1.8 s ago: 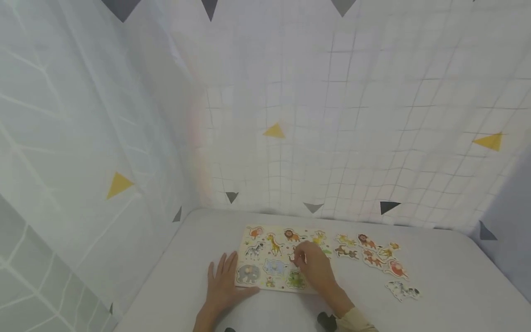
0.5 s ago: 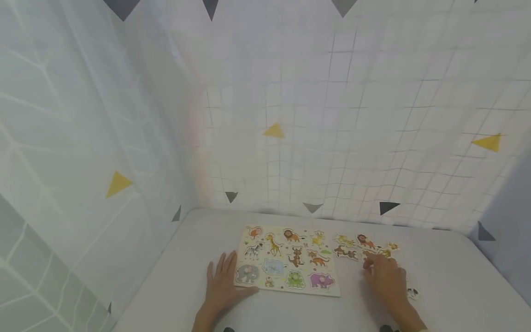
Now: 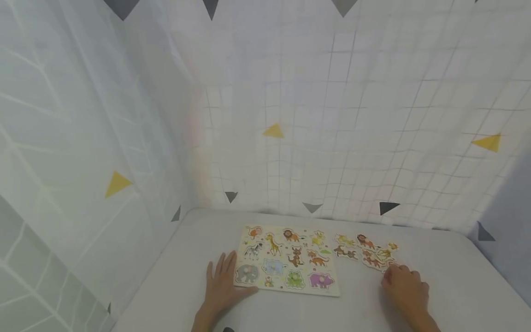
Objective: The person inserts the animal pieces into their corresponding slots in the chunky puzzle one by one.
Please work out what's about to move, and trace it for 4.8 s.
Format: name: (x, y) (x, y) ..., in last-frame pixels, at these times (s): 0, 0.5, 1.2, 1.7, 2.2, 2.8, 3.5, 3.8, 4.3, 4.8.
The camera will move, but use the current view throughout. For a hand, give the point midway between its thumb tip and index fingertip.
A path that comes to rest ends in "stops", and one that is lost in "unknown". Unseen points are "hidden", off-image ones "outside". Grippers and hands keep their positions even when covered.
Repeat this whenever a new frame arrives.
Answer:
zebra puzzle piece: (400, 290) (400, 290) (391, 287) (384, 278) (360, 270) (345, 261) (318, 260) (314, 257) (294, 252) (278, 249)
right hand: (393, 282) (403, 288) (406, 294) (391, 282) (365, 270) (353, 263) (328, 258) (318, 258) (301, 250) (288, 249)

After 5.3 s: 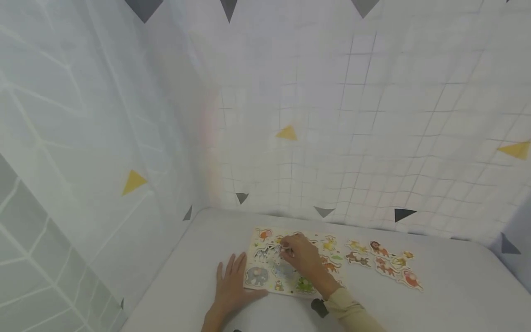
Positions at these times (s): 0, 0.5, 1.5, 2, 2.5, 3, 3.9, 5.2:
zebra puzzle piece: (278, 249) (269, 252) (263, 250) (261, 253) stops
right hand: (286, 248) (277, 247) (270, 246) (270, 252) stops

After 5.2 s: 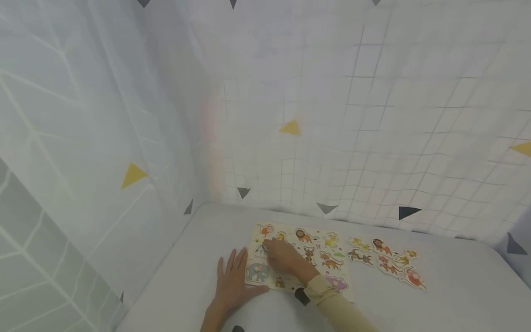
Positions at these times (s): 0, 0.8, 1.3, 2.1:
right hand: (271, 250) (271, 250) (272, 252) (294, 246)

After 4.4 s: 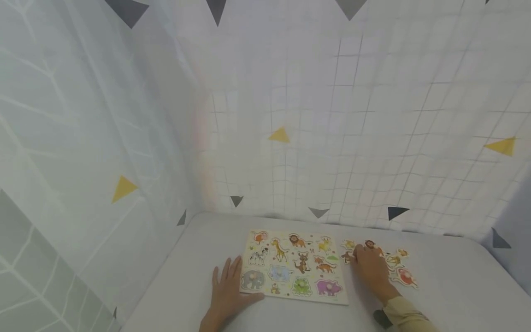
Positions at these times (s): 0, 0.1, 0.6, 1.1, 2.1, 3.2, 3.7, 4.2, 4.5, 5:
brown animal puzzle piece: (349, 257) (349, 257) (349, 258) (342, 256) (313, 258) (301, 262) stops
right hand: (360, 258) (360, 258) (362, 259) (352, 255) (323, 257) (311, 261) (308, 262) stops

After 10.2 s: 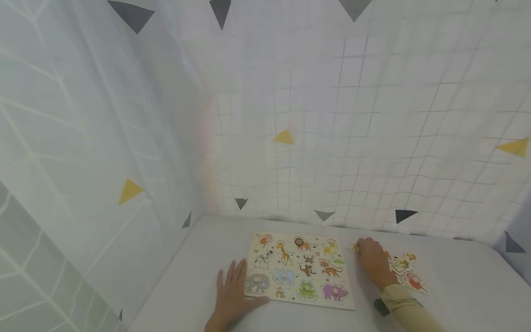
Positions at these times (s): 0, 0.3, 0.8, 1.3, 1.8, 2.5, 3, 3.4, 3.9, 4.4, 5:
yellow duck puzzle piece: (355, 248) (356, 248) (356, 248) (355, 247) (354, 249) (353, 250) (351, 248) (343, 248) (333, 251) stops
right hand: (365, 248) (367, 248) (367, 249) (368, 249) (364, 249) (364, 251) (360, 247) (352, 247) (342, 251) (339, 250) (338, 250)

